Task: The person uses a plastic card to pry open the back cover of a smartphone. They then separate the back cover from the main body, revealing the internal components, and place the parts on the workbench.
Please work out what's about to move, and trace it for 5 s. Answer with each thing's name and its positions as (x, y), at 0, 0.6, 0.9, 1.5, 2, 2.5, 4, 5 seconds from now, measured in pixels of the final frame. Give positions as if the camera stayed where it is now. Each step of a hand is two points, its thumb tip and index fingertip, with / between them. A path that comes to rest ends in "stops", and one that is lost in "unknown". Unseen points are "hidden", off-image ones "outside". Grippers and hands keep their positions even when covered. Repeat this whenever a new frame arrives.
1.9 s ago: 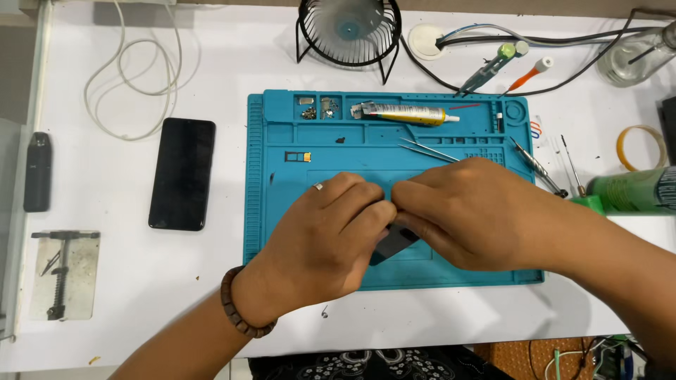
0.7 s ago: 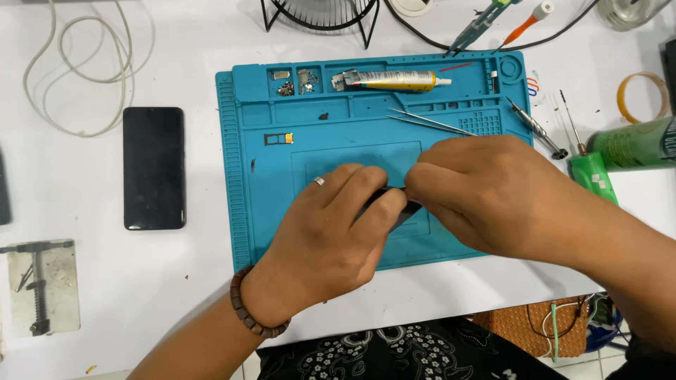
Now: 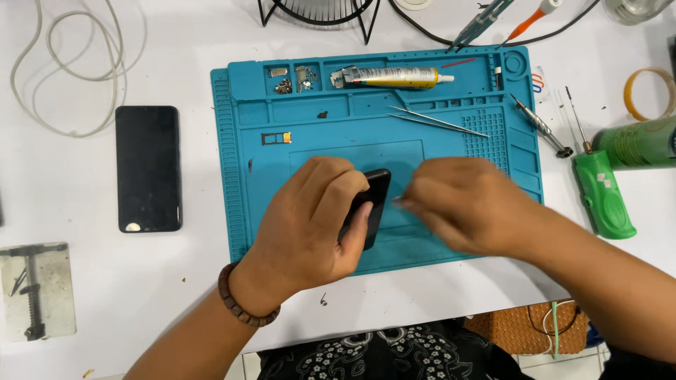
black smartphone with triple camera: (370, 205) (368, 212) (375, 215) (369, 218) (371, 216) (386, 225) (403, 236) (392, 226)
white plastic pry pick: (399, 202) (441, 203) (405, 194) hidden hidden hidden hidden (417, 232)
left hand: (362, 202)/(362, 189) (374, 215)/(365, 201) (375, 218)/(367, 207) (374, 217)/(366, 204) (365, 217)/(359, 210) (373, 223)/(372, 215) (369, 229)/(392, 221) (368, 232)/(377, 222)
right hand: (404, 206)/(413, 207) (457, 202)/(454, 199) (415, 191)/(404, 189) (415, 201)/(398, 195) (406, 190)/(391, 184) (408, 190)/(406, 199) (423, 211)/(432, 231) (423, 239)/(460, 240)

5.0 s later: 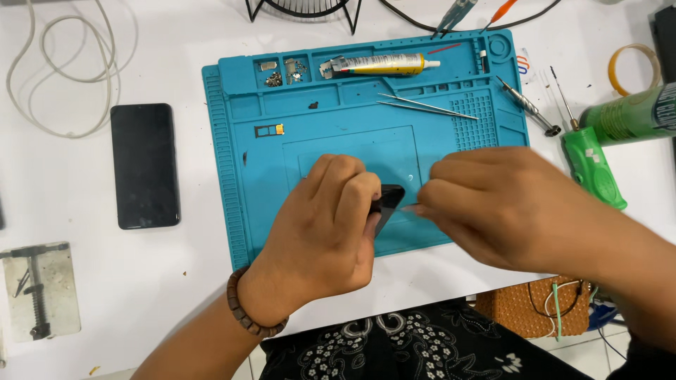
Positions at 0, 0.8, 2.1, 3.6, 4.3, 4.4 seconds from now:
black smartphone with triple camera: (384, 205) (383, 216) (391, 211) (391, 221) (395, 223) (397, 223)
left hand: (363, 212)/(370, 200) (359, 213)/(372, 203) (371, 214)/(383, 201) (369, 225)/(379, 213) (373, 226)/(381, 214) (375, 226)/(381, 216)
right hand: (415, 215)/(451, 214) (398, 196)/(396, 193) (402, 181)/(412, 192) (413, 197)/(431, 212) stops

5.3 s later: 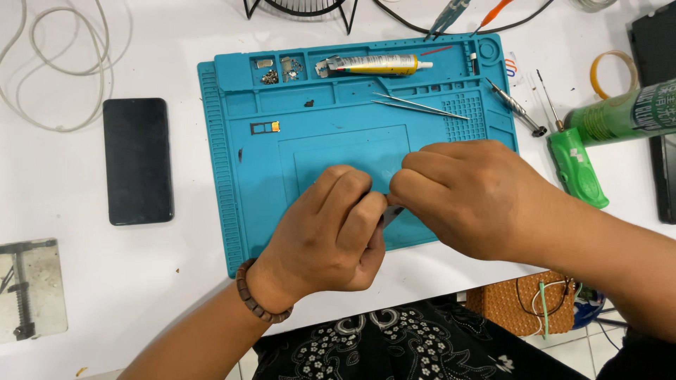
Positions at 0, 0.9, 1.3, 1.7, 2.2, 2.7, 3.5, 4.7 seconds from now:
left hand: (368, 215)/(377, 203) (375, 213)/(380, 206) (375, 219)/(381, 210) (372, 221)/(388, 209) (376, 215)/(387, 208) (378, 214)/(384, 201) (382, 213)/(388, 195) (379, 220)/(377, 215)
right hand: (419, 177)/(422, 204) (404, 186)/(427, 206) (399, 193)/(436, 203) (406, 192)/(437, 201) (411, 186)/(434, 203) (409, 192)/(420, 201) (411, 185)/(418, 207) (435, 176)/(453, 191)

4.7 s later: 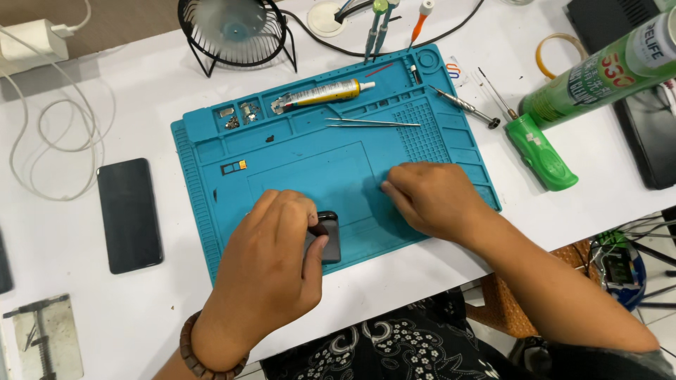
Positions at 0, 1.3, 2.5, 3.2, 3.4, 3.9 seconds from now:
black smartphone with triple camera: (325, 237) (330, 250) stops
left hand: (316, 236)/(310, 233) (318, 253)/(315, 245) stops
right hand: (387, 186)/(408, 197) (458, 101)/(454, 59) (464, 98)/(454, 63) (469, 81)/(464, 55) (466, 103)/(453, 59) (461, 84)/(464, 58)

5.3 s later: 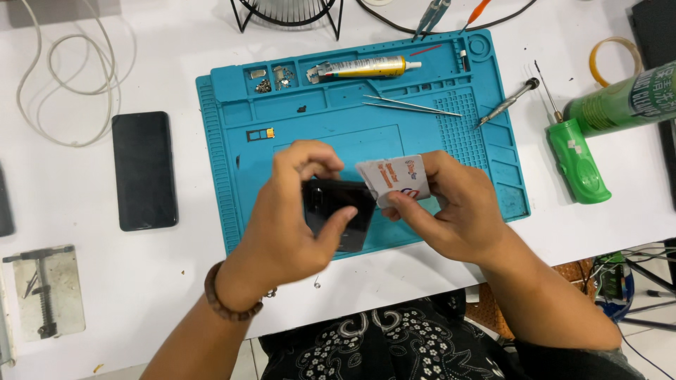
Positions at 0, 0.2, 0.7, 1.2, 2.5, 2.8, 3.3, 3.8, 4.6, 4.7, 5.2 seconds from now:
black smartphone with triple camera: (340, 213) (346, 214) (372, 286) (375, 287) (382, 293) (386, 293) (372, 280) (369, 277) (335, 142) (336, 144) (346, 143)
white printed plastic card: (394, 179) (394, 161) (402, 219) (401, 209) (429, 234) (423, 228) (404, 207) (410, 175) (365, 197) stops
left hand: (351, 208)/(330, 160) (358, 199)/(345, 178) (380, 252)/(369, 237) (386, 259)/(374, 242) (384, 283)/(380, 247) (388, 293)/(386, 256) (376, 259)/(376, 239) (369, 249)/(374, 230) (303, 146)/(296, 82) (302, 139)/(294, 82) (309, 152)/(304, 107)
right hand: (390, 199)/(401, 182) (395, 181)/(399, 167) (405, 226)/(408, 221) (404, 216)/(411, 205) (410, 245)/(409, 244) (407, 258)/(414, 249) (385, 229)/(393, 234) (393, 206)/(393, 208) (356, 207)/(347, 124) (360, 201)/(342, 125) (374, 155)/(359, 127)

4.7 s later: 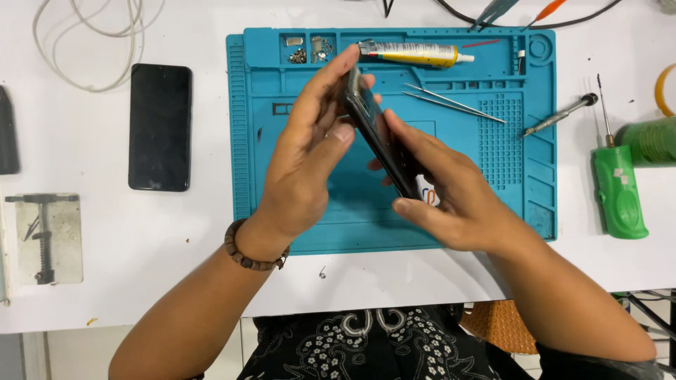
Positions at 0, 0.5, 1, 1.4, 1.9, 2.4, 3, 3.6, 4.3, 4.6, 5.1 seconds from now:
black smartphone with triple camera: (382, 135) (388, 134) (388, 149) (388, 142) (384, 134) (400, 109) (413, 99) (422, 98) (446, 108) (454, 107) (450, 99)
left hand: (348, 125)/(349, 58) (352, 141)/(354, 88) (368, 153)/(360, 97) (352, 152)/(357, 100) (345, 153)/(342, 94) (385, 177)/(391, 138) (377, 185)/(387, 164) (375, 189)/(391, 156) (383, 185)/(404, 137) (384, 185)/(408, 140) (375, 172)/(400, 136)
right hand: (395, 201)/(389, 115) (413, 151)/(399, 117) (405, 169)/(387, 136) (396, 173)/(403, 118) (382, 171)/(414, 110) (376, 161)/(421, 94) (378, 134)/(413, 113) (382, 136)/(420, 106) (428, 124)/(432, 110) (445, 123)/(431, 105) (446, 116)/(407, 126)

